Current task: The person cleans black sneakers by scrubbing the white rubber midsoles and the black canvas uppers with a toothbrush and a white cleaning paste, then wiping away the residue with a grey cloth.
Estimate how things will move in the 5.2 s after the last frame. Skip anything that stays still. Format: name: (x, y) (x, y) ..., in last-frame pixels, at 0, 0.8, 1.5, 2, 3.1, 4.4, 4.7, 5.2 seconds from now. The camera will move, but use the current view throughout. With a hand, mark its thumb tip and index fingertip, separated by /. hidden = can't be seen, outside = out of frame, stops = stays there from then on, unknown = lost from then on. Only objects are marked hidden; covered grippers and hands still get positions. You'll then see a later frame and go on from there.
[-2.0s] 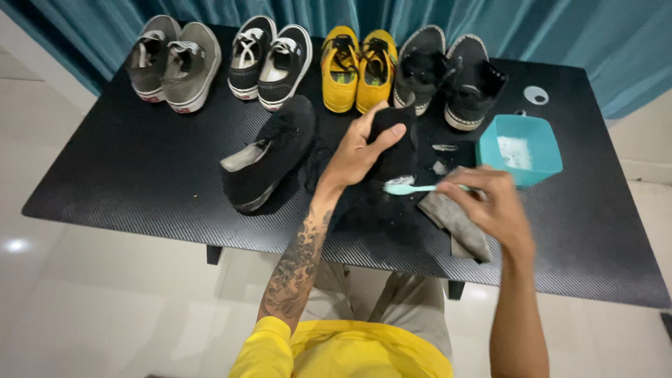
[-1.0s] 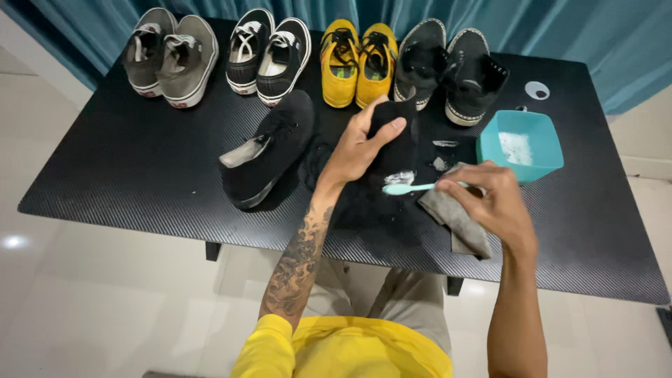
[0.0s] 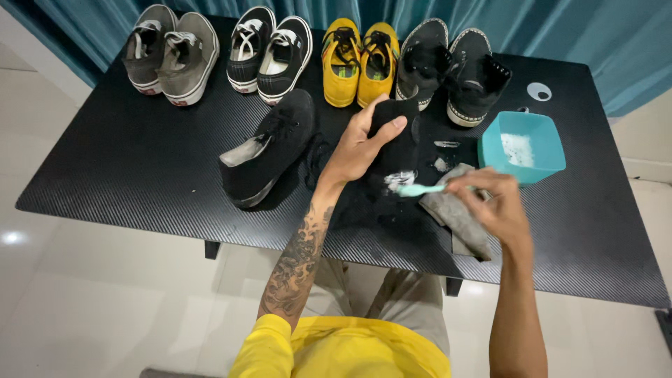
black high-top sneaker: (396, 144) (424, 155) (421, 153) (405, 146) (369, 140) (372, 139) (378, 140) (417, 141)
mint green toothbrush: (438, 189) (460, 190) (478, 189) (460, 184) (420, 176) (422, 180) (431, 185) (463, 189)
left hand: (406, 121)/(407, 107) (438, 131)/(433, 102) (434, 128)/(428, 98) (408, 124)/(402, 105) (350, 119)/(337, 104) (352, 119)/(342, 104) (365, 121)/(355, 103) (422, 111)/(408, 83)
right hand: (447, 185)/(441, 189) (481, 196)/(484, 195) (498, 191)/(494, 190) (466, 181)/(462, 187) (430, 177)/(424, 180) (431, 183)/(422, 190) (440, 188)/(435, 191) (478, 195)/(476, 201)

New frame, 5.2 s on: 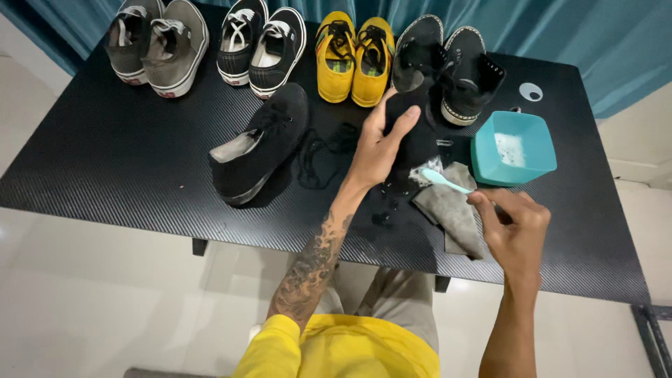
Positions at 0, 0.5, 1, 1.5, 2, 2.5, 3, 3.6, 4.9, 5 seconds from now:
black high-top sneaker: (413, 139) (420, 137) (417, 134) (402, 130) (399, 130) (393, 127) (396, 132) (421, 132) (414, 129) (408, 127)
mint green toothbrush: (458, 188) (477, 184) (475, 182) (454, 179) (442, 184) (431, 184) (427, 191) (461, 188) (478, 179) (466, 181)
left hand: (419, 109)/(405, 79) (421, 108)/(403, 82) (422, 102)/(404, 77) (414, 99)/(393, 73) (399, 105)/(384, 78) (394, 100)/(384, 83) (402, 103)/(394, 80) (425, 104)/(410, 79) (415, 102)/(399, 81) (417, 99)/(401, 76)
right hand: (472, 194)/(471, 201) (495, 191)/(493, 197) (485, 185)/(482, 196) (460, 185)/(451, 190) (453, 187)/(445, 192) (445, 188)/(436, 190) (437, 195)/(432, 197) (471, 194)/(474, 204) (487, 186)/(486, 196) (472, 190)/(468, 199)

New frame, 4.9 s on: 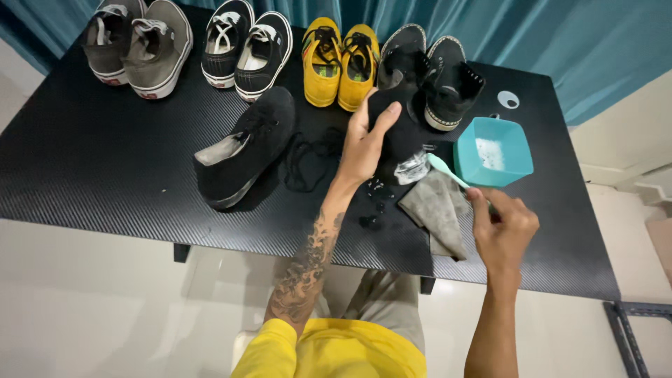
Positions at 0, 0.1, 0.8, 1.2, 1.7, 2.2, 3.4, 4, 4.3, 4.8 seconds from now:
black high-top sneaker: (400, 134) (395, 133) (351, 141) (339, 146) (335, 147) (336, 146) (392, 149) (393, 153) (401, 154) (400, 153)
mint green toothbrush: (461, 183) (450, 185) (405, 181) (382, 196) (377, 197) (379, 191) (508, 163) (526, 164) stops
grey cloth: (437, 211) (437, 211) (437, 211) (437, 211) (437, 211) (437, 211) (437, 211) (450, 196) (468, 211) (432, 199)
left hand: (401, 108)/(385, 88) (403, 106)/(387, 83) (328, 124)/(320, 114) (293, 117)/(306, 114) (285, 123)/(298, 119) (283, 117)/(298, 110) (380, 109)/(373, 135) (392, 110)/(392, 135) (408, 102)/(404, 131) (399, 110)/(397, 135)
right hand: (470, 190)/(469, 199) (456, 194)/(452, 202) (413, 188)/(404, 199) (389, 200)/(383, 207) (382, 199)/(377, 206) (383, 195)/(379, 209) (518, 163)/(521, 172) (439, 213)/(448, 183) (487, 213)/(486, 199) (424, 193)/(421, 183)

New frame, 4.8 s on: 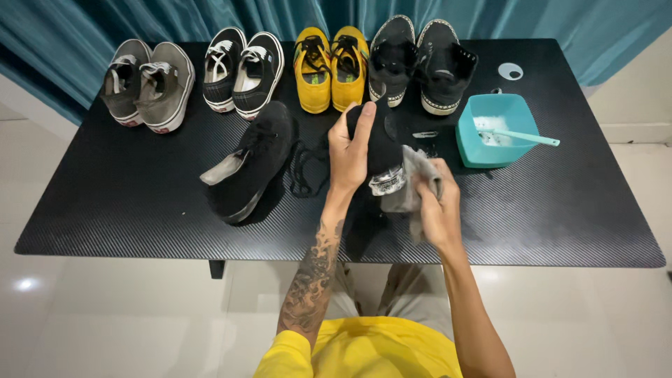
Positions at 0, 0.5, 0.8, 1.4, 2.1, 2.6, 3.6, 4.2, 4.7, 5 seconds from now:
black high-top sneaker: (381, 147) (387, 146) (387, 144) (398, 148) (398, 150) (396, 153) (389, 152) (393, 152) (388, 151) (379, 149)
grey cloth: (412, 187) (413, 188) (401, 192) (387, 215) (404, 215) (429, 200) (422, 209) (413, 213) (436, 204) (420, 203)
left hand: (372, 105)/(376, 130) (378, 103)/(387, 115) (381, 104)/(388, 121) (398, 109)/(404, 123) (402, 114)/(402, 137) (403, 113)/(398, 142) (398, 113)/(390, 145) (402, 110)/(395, 139) (398, 102)/(394, 129) (380, 105)/(383, 127)
right hand: (418, 181)/(414, 172) (423, 211)/(408, 168) (412, 208)/(402, 171) (409, 234)/(378, 224) (396, 202)/(405, 195) (428, 203)/(434, 195) (415, 203)/(420, 194) (414, 199)/(413, 201) (437, 185)/(440, 187) (406, 189)/(409, 184)

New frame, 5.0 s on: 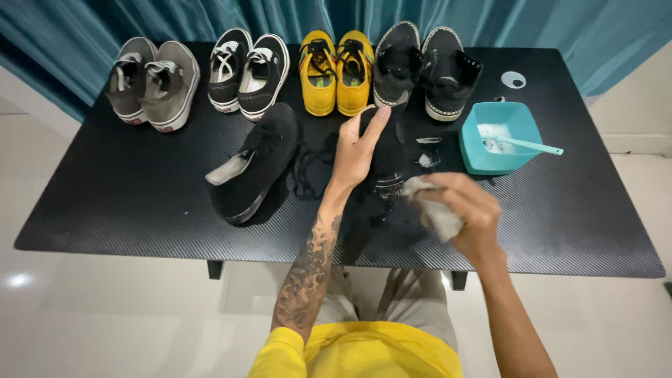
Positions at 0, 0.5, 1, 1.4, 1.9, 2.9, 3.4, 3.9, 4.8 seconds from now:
black high-top sneaker: (385, 153) (376, 151) (366, 153) (355, 152) (357, 151) (414, 173) (429, 161) (409, 166) (398, 176)
mint green toothbrush: (526, 144) (526, 144) (526, 144) (526, 144) (526, 144) (526, 144) (526, 144) (526, 144) (505, 141)
grey cloth: (434, 208) (443, 199) (417, 185) (416, 184) (406, 175) (454, 200) stops
left hand: (388, 110)/(390, 131) (367, 108)/(372, 127) (344, 113)/(350, 124) (326, 115)/(334, 122) (328, 115)/(335, 119) (454, 164)/(445, 156) (412, 145)/(413, 125) (403, 138)/(396, 145) (386, 159)/(383, 160)
right hand: (413, 194)/(416, 189) (416, 196)/(424, 188) (398, 175)/(396, 172) (392, 180)/(394, 168) (392, 172)/(399, 160) (435, 177)/(448, 165) (451, 146)/(457, 132) (446, 132)/(461, 99) (516, 133)/(523, 135)

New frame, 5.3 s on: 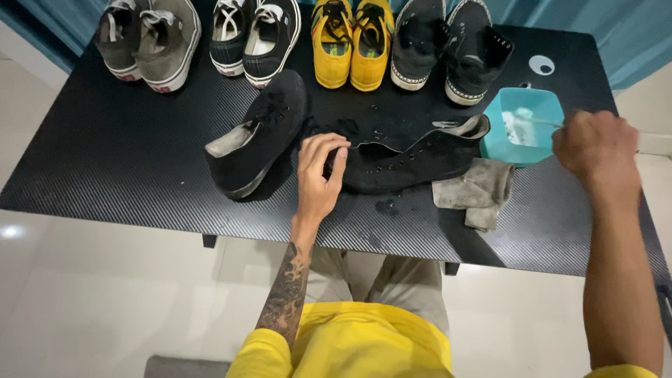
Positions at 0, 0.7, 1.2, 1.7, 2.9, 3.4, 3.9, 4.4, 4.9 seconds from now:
black high-top sneaker: (404, 164) (402, 164) (413, 161) (420, 158) (396, 165) stops
mint green toothbrush: (544, 123) (545, 131) (555, 134) (553, 135) (539, 150) (476, 179) (486, 179) (475, 176) (469, 177)
left hand: (342, 150)/(349, 145) (366, 162)/(368, 160) (399, 145)/(411, 139) (439, 148)/(439, 122) (435, 175)/(431, 177) (439, 181)/(431, 171) stops
right hand: (565, 127)/(573, 134) (563, 151)/(562, 149) (567, 154)/(563, 153) (549, 154)/(555, 156) (543, 171)/(541, 178) (486, 212)/(489, 205) (492, 211)/(492, 206) (485, 210)/(479, 207) (481, 210)/(476, 209)

